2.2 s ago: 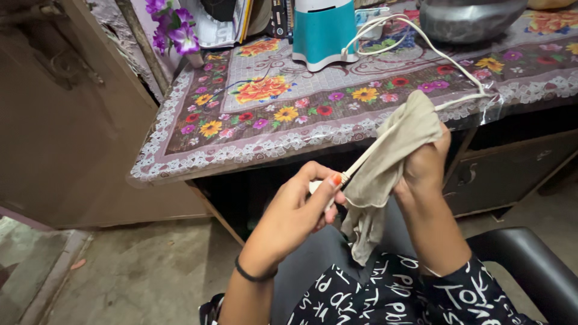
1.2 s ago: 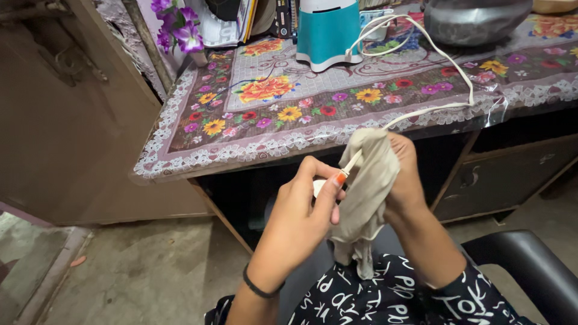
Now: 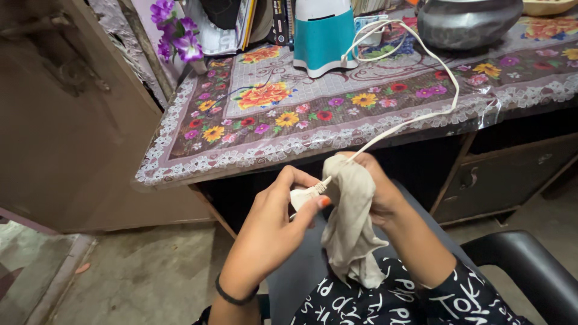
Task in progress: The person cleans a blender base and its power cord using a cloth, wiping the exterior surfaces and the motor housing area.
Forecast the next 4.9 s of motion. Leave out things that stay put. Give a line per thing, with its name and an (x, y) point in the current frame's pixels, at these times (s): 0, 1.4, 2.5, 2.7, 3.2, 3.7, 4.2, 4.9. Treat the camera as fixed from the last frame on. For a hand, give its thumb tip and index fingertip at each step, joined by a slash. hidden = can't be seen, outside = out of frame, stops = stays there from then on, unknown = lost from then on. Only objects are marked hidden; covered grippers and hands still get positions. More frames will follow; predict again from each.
beige cleaning cloth: (350, 215) (353, 198) (340, 204) (345, 205) (392, 180) (336, 214) (393, 177) (387, 176)
white power cord with plug: (453, 105) (460, 95) (459, 105) (444, 107) (428, 104) (432, 114) (419, 114) (396, 103)
left hand: (323, 200)/(314, 191) (334, 168)/(339, 150) (320, 167)/(322, 146) (298, 174)/(300, 156) (246, 176)/(245, 167) (300, 190)/(291, 166) (246, 190)/(247, 186) (287, 192)/(283, 200)
right hand: (335, 169)/(337, 175) (340, 160)/(334, 140) (329, 169)/(323, 149) (342, 154)/(334, 149) (409, 109)/(394, 112) (329, 166)/(318, 162) (400, 124)/(386, 119) (394, 114)/(386, 120)

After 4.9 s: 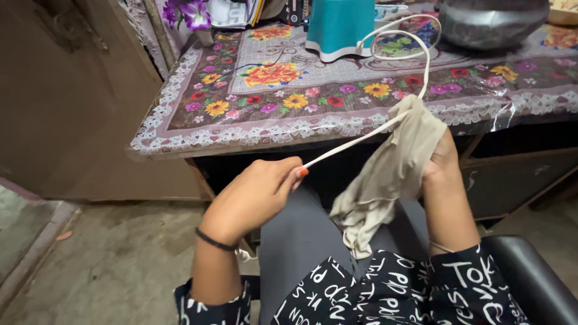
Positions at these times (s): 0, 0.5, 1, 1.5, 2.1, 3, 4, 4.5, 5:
beige cleaning cloth: (397, 167) (348, 188) (391, 167) (373, 180) (404, 168) (411, 137) (380, 148) (311, 150) (432, 109)
white power cord with plug: (423, 90) (375, 103) (413, 94) (364, 140) (350, 141) (290, 69) (281, 43) (264, 66) (290, 60)
left hand: (300, 171)/(294, 180) (314, 165)/(302, 169) (300, 154)/(293, 160) (332, 168)/(321, 177) (284, 177)/(268, 188) (120, 89)/(114, 97) outside (199, 22)/(199, 20) (262, 45)/(268, 47)
right hand: (413, 104)/(404, 110) (352, 136)/(339, 139) (406, 112)/(388, 112) (380, 120)/(369, 122) (430, 93)/(415, 97) (445, 54)/(428, 58) (349, 124)/(340, 111) (296, 131)/(280, 122) (448, 23)/(440, 12)

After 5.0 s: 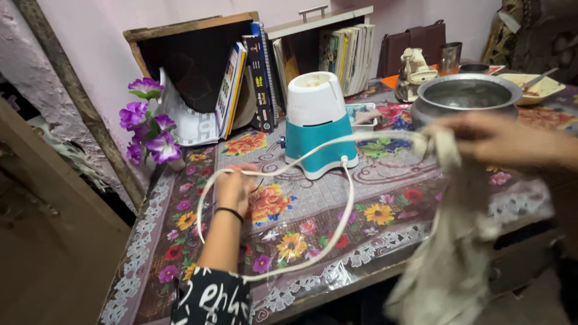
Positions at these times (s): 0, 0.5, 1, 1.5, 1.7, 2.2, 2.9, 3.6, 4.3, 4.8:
beige cleaning cloth: (452, 244) (462, 211) (405, 184) (382, 176) (387, 181) (396, 190) (397, 201) (409, 202) (407, 217) (404, 207)
teal and white blender base: (319, 125) (319, 125) (319, 125) (319, 125) (319, 125) (319, 125) (319, 125) (319, 125) (318, 125) (322, 136)
white power cord with plug: (271, 174) (294, 170) (307, 158) (320, 161) (317, 169) (319, 173) (319, 197) (341, 216) stops
left hand: (238, 167)/(245, 167) (294, 165)/(288, 163) (311, 174)/(302, 160) (309, 183)/(311, 183) (311, 188)/(314, 191) (312, 190)/(313, 195) (317, 204)/(320, 201) (302, 178)/(307, 184) (282, 140)/(287, 143) (316, 161)/(301, 185)
right hand: (441, 150)/(426, 134) (392, 153)/(376, 142) (369, 69)/(366, 49) (320, 122)/(301, 94) (289, 135)/(285, 107) (337, 147)/(326, 120) (307, 166)/(292, 152) (350, 162)/(339, 164) (353, 130)/(342, 137) (360, 124)/(348, 128)

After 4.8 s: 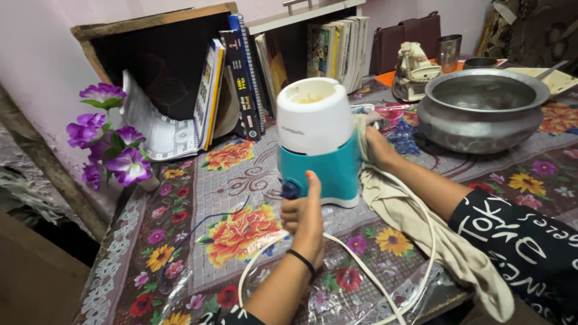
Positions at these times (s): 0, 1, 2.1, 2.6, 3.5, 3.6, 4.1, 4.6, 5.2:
beige cleaning cloth: (415, 221) (418, 192) (467, 216) (490, 130) (371, 140) (350, 133) (356, 181) (335, 168) (343, 199)
teal and white blender base: (318, 144) (319, 147) (324, 146) (319, 146) (314, 158) (317, 150) (317, 149) stops
left hand: (313, 176)/(297, 202) (298, 181)/(282, 173) (300, 180)/(284, 172) (296, 178)/(280, 170) (312, 201)/(272, 158) (313, 198)/(272, 161) (316, 203)/(279, 170) (309, 201)/(285, 183) (316, 203)/(282, 169)
right hand: (359, 128)/(345, 133) (384, 213)/(370, 191) (474, 269)/(479, 239) (500, 83)/(499, 43) (301, 138)/(290, 128) (281, 149)/(274, 135) (383, 196)/(363, 191) (274, 184)/(277, 177) (364, 208)/(349, 203)

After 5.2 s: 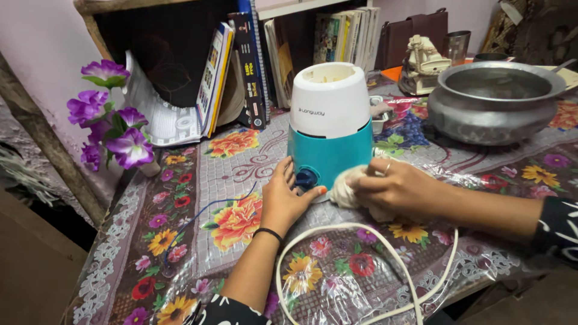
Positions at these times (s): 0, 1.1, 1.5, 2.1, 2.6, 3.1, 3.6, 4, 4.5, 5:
beige cleaning cloth: (352, 188) (382, 157) (380, 156) (378, 154) (387, 148) (389, 174) (374, 135) (380, 169) (387, 166) (407, 115)
teal and white blender base: (330, 132) (332, 131) (330, 132) (328, 132) (335, 129) (334, 131) (334, 131) (328, 132) (332, 135) (344, 138)
left hand: (324, 191)/(291, 157) (328, 194)/(290, 128) (329, 195)/(291, 131) (328, 194)/(291, 133) (331, 192)/(294, 130) (330, 193)/(294, 129) (331, 193)/(294, 132) (319, 195)/(277, 151) (332, 184)/(295, 165) (309, 187)/(305, 168)
right hand: (373, 198)/(358, 191) (382, 120)/(378, 111) (378, 128)/(375, 114) (370, 125)/(365, 108) (377, 102)/(369, 88) (377, 135)/(376, 130) (370, 155)/(379, 136) (361, 205)/(344, 193) (385, 142)/(375, 122) (418, 109)/(420, 90)

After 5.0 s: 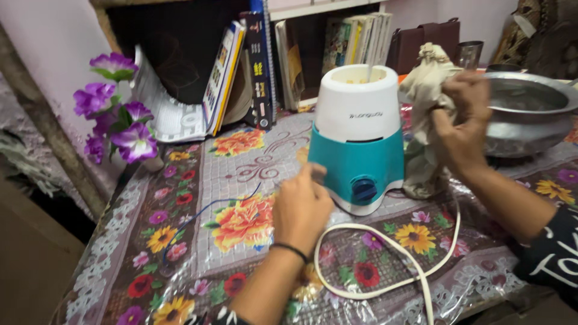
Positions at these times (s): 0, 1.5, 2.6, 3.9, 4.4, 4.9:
beige cleaning cloth: (424, 117) (543, 131) (417, 182) (415, 178) (425, 194) (423, 180)
left hand: (317, 187)/(314, 167) (314, 186)/(304, 148) (297, 191)/(308, 150) (307, 195)/(308, 152) (314, 198)/(310, 155) (319, 180)/(315, 140)
right hand: (436, 112)/(440, 92) outside/(568, 47) (342, 159)/(340, 148) (406, 115)/(396, 91) (395, 115)/(382, 89) (408, 105)/(402, 75)

